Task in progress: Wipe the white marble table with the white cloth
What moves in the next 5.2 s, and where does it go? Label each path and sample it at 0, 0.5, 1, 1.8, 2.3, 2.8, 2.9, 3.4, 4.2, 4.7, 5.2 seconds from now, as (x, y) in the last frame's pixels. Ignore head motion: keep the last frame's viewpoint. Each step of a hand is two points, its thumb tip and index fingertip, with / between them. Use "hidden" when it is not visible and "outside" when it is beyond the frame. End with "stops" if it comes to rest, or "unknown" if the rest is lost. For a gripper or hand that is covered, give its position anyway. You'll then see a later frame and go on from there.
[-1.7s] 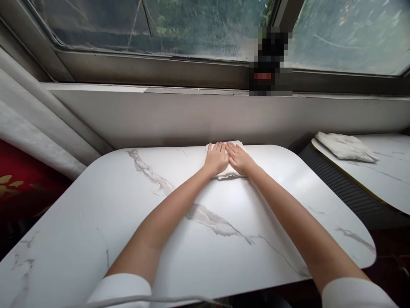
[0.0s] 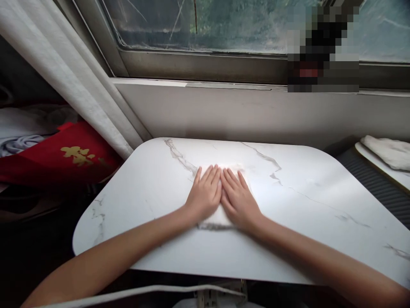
white wiping cloth: (221, 198) (198, 180) (189, 152) (145, 174) (163, 153) (168, 236) (173, 226) (196, 150) (219, 245) (225, 153) (252, 209)
left hand: (219, 184)/(222, 170) (198, 169)/(199, 156) (187, 142)/(188, 136) (141, 160)/(148, 152) (159, 142)/(164, 137) (166, 220)/(170, 196) (171, 207)/(175, 187) (194, 137)/(195, 134) (217, 227)/(221, 202) (225, 146)/(223, 138) (251, 199)/(245, 178)
right hand: (221, 193)/(217, 172) (197, 175)/(197, 158) (188, 150)/(189, 137) (136, 172)/(144, 153) (156, 151)/(163, 138) (159, 242)/(158, 206) (166, 225)/(166, 195) (196, 144)/(195, 135) (220, 239)/(213, 207) (227, 149)/(224, 139) (252, 205)/(245, 182)

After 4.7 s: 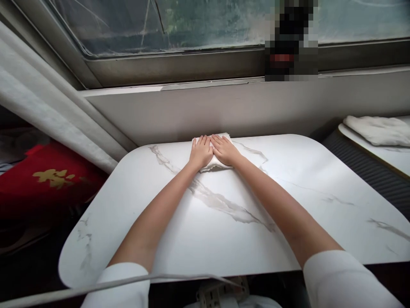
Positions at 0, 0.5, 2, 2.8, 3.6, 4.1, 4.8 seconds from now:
white wiping cloth: (213, 152) (241, 206) (320, 233) (291, 156) (327, 168) (310, 149) (323, 216)
left hand: (211, 146)/(208, 137) (239, 196)/(232, 176) (333, 230)/(319, 199) (293, 149)/(286, 138) (334, 161)/(321, 149) (314, 143)/(304, 135) (333, 214)/(323, 187)
right hand: (213, 148)/(210, 138) (240, 202)/(231, 180) (329, 224)/(318, 196) (295, 150)/(286, 139) (332, 161)/(318, 148) (314, 142)/(304, 135) (331, 208)/(321, 185)

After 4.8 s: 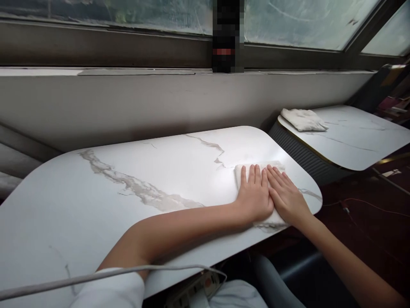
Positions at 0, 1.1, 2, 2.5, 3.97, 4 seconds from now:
white wiping cloth: (265, 195) (236, 204) (198, 145) (191, 230) (133, 233) (130, 218)
left hand: (271, 192)/(264, 171) (243, 203)/(237, 178) (196, 139)/(195, 130) (187, 219)/(187, 192) (125, 211)/(131, 189) (123, 202)/(128, 183)
right hand: (270, 187)/(263, 169) (239, 200)/(234, 177) (200, 142)/(199, 131) (191, 229)/(186, 199) (129, 224)/(123, 199) (128, 212)/(122, 191)

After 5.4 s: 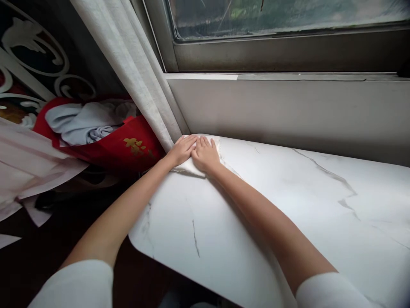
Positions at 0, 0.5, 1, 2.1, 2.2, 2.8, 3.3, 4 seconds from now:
white wiping cloth: (195, 157) (201, 160) (210, 252) (277, 282) (283, 292) (284, 159) (327, 246) (342, 183)
left hand: (195, 145)/(199, 138) (200, 149)/(204, 142) (206, 233)/(214, 205) (273, 263)/(277, 226) (280, 280)/(285, 239) (285, 150)/(285, 140) (334, 236)/(325, 206) (352, 173)/(343, 161)
right hand: (194, 149)/(198, 138) (201, 155)/(204, 141) (209, 253)/(207, 210) (277, 274)/(268, 230) (285, 289)/(275, 241) (293, 153)/(288, 141) (341, 248)/(332, 212) (353, 176)/(343, 161)

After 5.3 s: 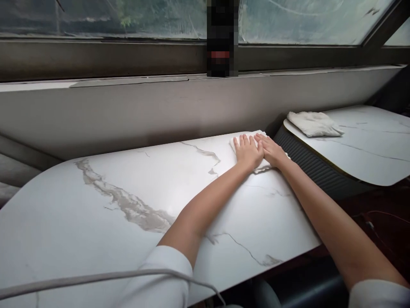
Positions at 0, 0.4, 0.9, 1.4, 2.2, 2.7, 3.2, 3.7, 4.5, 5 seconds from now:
white wiping cloth: (259, 152) (269, 171) (266, 226) (234, 150) (218, 232) (194, 156) (172, 265) (152, 179) outside (100, 174)
left hand: (261, 142)/(250, 137) (276, 161)/(263, 150) (275, 216)/(267, 191) (232, 140)/(231, 134) (222, 219)/(219, 195) (191, 146)/(192, 139) (180, 246)/(184, 212) (148, 168)/(150, 156) (91, 286)/(106, 241) (92, 167)/(101, 155)
right hand: (258, 143)/(254, 137) (271, 167)/(263, 151) (268, 222)/(267, 195) (234, 145)/(232, 135) (223, 223)/(216, 195) (195, 151)/(194, 139) (178, 262)/(166, 230) (147, 173)/(149, 157) outside/(74, 269) (87, 170)/(98, 154)

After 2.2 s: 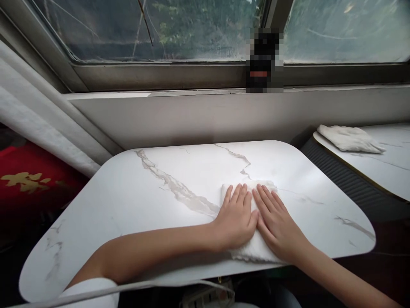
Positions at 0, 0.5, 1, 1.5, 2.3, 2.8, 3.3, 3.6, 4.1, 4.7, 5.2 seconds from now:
white wiping cloth: (253, 221) (226, 157) (218, 237) (192, 172) (155, 257) (152, 162) (107, 210) (69, 267) (141, 164) (153, 243) (178, 173)
left hand: (258, 210)/(252, 191) (225, 148)/(225, 142) (223, 224)/(225, 200) (190, 162)/(191, 152) (159, 240)/(167, 210) (148, 156)/(153, 148) (98, 200)/(112, 185) (61, 249)/(81, 223) (135, 158)/(141, 151) (151, 230)/(160, 206) (176, 162)/(178, 153)
right hand: (257, 214)/(253, 189) (228, 152)/(227, 143) (221, 237)/(217, 207) (191, 165)/(191, 153) (159, 261)/(152, 223) (146, 158)/(153, 147) (92, 211)/(107, 186) (32, 280)/(72, 225) (135, 158)/(140, 149) (155, 243)/(153, 211) (179, 162)/(178, 152)

